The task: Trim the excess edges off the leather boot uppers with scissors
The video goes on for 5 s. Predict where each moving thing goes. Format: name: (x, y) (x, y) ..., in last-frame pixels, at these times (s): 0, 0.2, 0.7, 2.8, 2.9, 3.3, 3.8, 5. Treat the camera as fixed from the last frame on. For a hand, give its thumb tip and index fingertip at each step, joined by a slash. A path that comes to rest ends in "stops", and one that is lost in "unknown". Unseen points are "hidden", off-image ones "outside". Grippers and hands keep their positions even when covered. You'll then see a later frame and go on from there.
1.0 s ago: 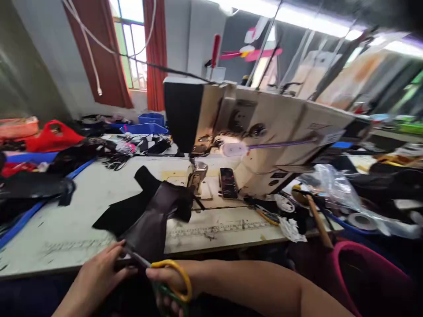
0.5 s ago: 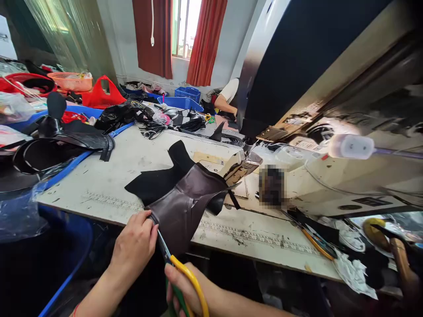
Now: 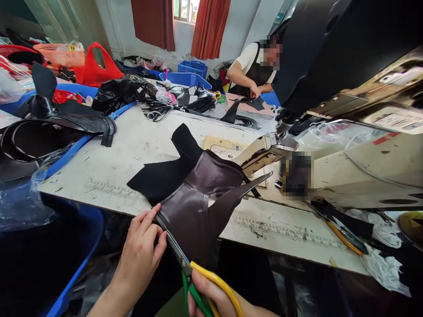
yellow and green handled scissors: (188, 269) (188, 275) (187, 265) hidden (174, 239) (177, 252) (168, 254) (205, 158)
brown leather boot upper with black panels: (195, 201) (195, 199) (194, 198) (185, 200) (188, 192) (191, 202) (194, 202) (190, 204)
left hand: (162, 229)/(162, 238) (163, 231)/(163, 239) (163, 231)/(163, 240) (146, 220)/(151, 222) (144, 221)/(150, 222) (143, 224)/(146, 227) (142, 225)/(144, 231) (192, 241)/(216, 221)
right hand: (193, 264)/outside (191, 273)/outside (193, 263)/(191, 309) unknown

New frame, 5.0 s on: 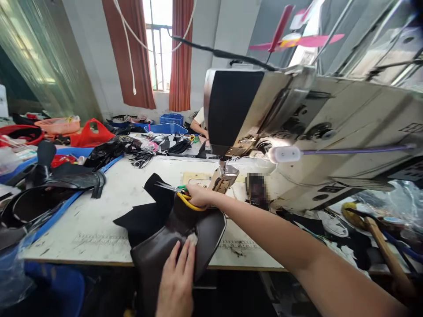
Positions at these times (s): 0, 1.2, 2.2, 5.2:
yellow and green handled scissors: (181, 191) (241, 286) (228, 303) (186, 274)
brown leather boot upper with black panels: (173, 233) (179, 218) (182, 221) (158, 231)
left hand: (180, 272)/(195, 243) (192, 246)/(199, 244) (200, 257)/(200, 263) (159, 264)/(163, 260)
right hand: (183, 188)/(188, 190) (251, 290)/(234, 316) (231, 294)/outside (190, 278)/outside

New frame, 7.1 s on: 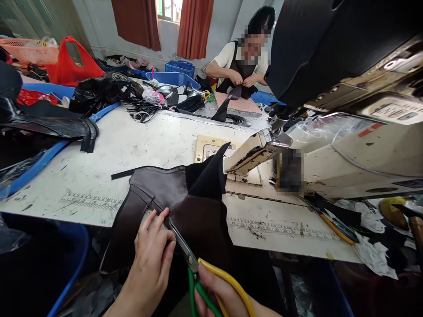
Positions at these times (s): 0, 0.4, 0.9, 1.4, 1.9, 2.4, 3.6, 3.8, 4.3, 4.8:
yellow and green handled scissors: (194, 266) (194, 260) (192, 256) (191, 258) (185, 253) (179, 248) (203, 274) (207, 279) (208, 267) (200, 258)
brown leather boot upper with black panels: (177, 207) (178, 206) (176, 209) (178, 209) (175, 208) (173, 209) (201, 226) (203, 228) (202, 224) (203, 221)
left hand: (170, 242)/(176, 242) (170, 244)/(175, 245) (165, 249)/(170, 253) (153, 240)/(156, 250) (163, 248)/(165, 255) (146, 234)/(144, 230) (182, 246)/(191, 246) (185, 246)/(190, 243) (187, 247)/(190, 248) (184, 246)/(186, 249)
right hand: (200, 260)/(201, 316) (198, 251)/(204, 303) (197, 249)/(207, 297) (194, 247)/(204, 299) (188, 243)/(195, 294) (181, 242)/(187, 289) unknown

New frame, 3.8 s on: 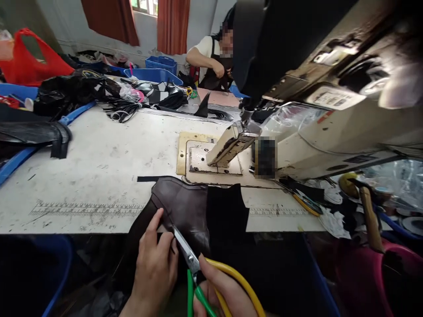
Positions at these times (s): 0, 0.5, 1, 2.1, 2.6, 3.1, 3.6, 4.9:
yellow and green handled scissors: (194, 266) (194, 255) (186, 248) (178, 231) (166, 225) (190, 216) (200, 227) (204, 246)
brown leather boot upper with black panels: (188, 220) (186, 216) (187, 213) (187, 205) (186, 205) (172, 220) (178, 232) (198, 234)
left hand: (171, 239)/(176, 236) (173, 239)/(176, 241) (169, 239)/(172, 242) (154, 242)/(160, 248) (154, 250)/(161, 260) (136, 226)/(125, 233) (148, 255)/(129, 239) (176, 274)/(165, 258)
right hand: (197, 255)/outside (195, 250)/(203, 296) (189, 239)/(190, 286) (183, 222)/(181, 259) (171, 215)/(163, 252) (194, 205)/(191, 241) (199, 235)/(201, 253) (215, 242)/(217, 248)

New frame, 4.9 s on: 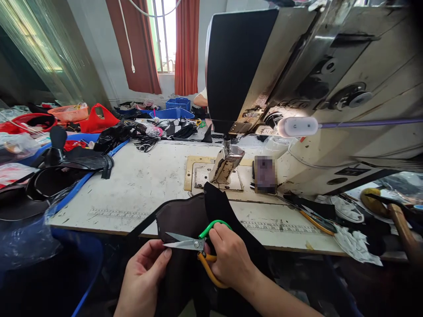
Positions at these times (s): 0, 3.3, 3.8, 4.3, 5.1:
yellow and green handled scissors: (200, 245) hidden (231, 204) (228, 213) (223, 287)
dark leather boot upper with gray panel: hidden outside (129, 188) (171, 212) (175, 212)
left hand: (173, 246)/(168, 244) outside (77, 188)/(76, 181) unknown

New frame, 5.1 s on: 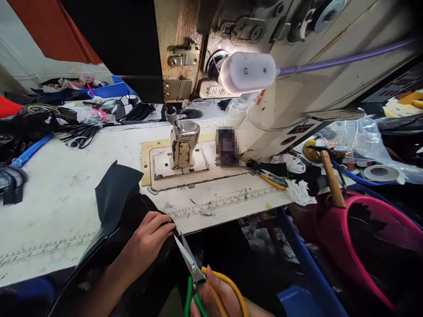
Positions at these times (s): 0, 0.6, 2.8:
dark leather boot upper with gray panel: (122, 225) (125, 231) (125, 216)
left hand: (169, 229)/(177, 225) (180, 227)/(169, 230) (161, 235)/(152, 242)
right hand: (210, 258)/outside (203, 257)/(203, 308) unknown

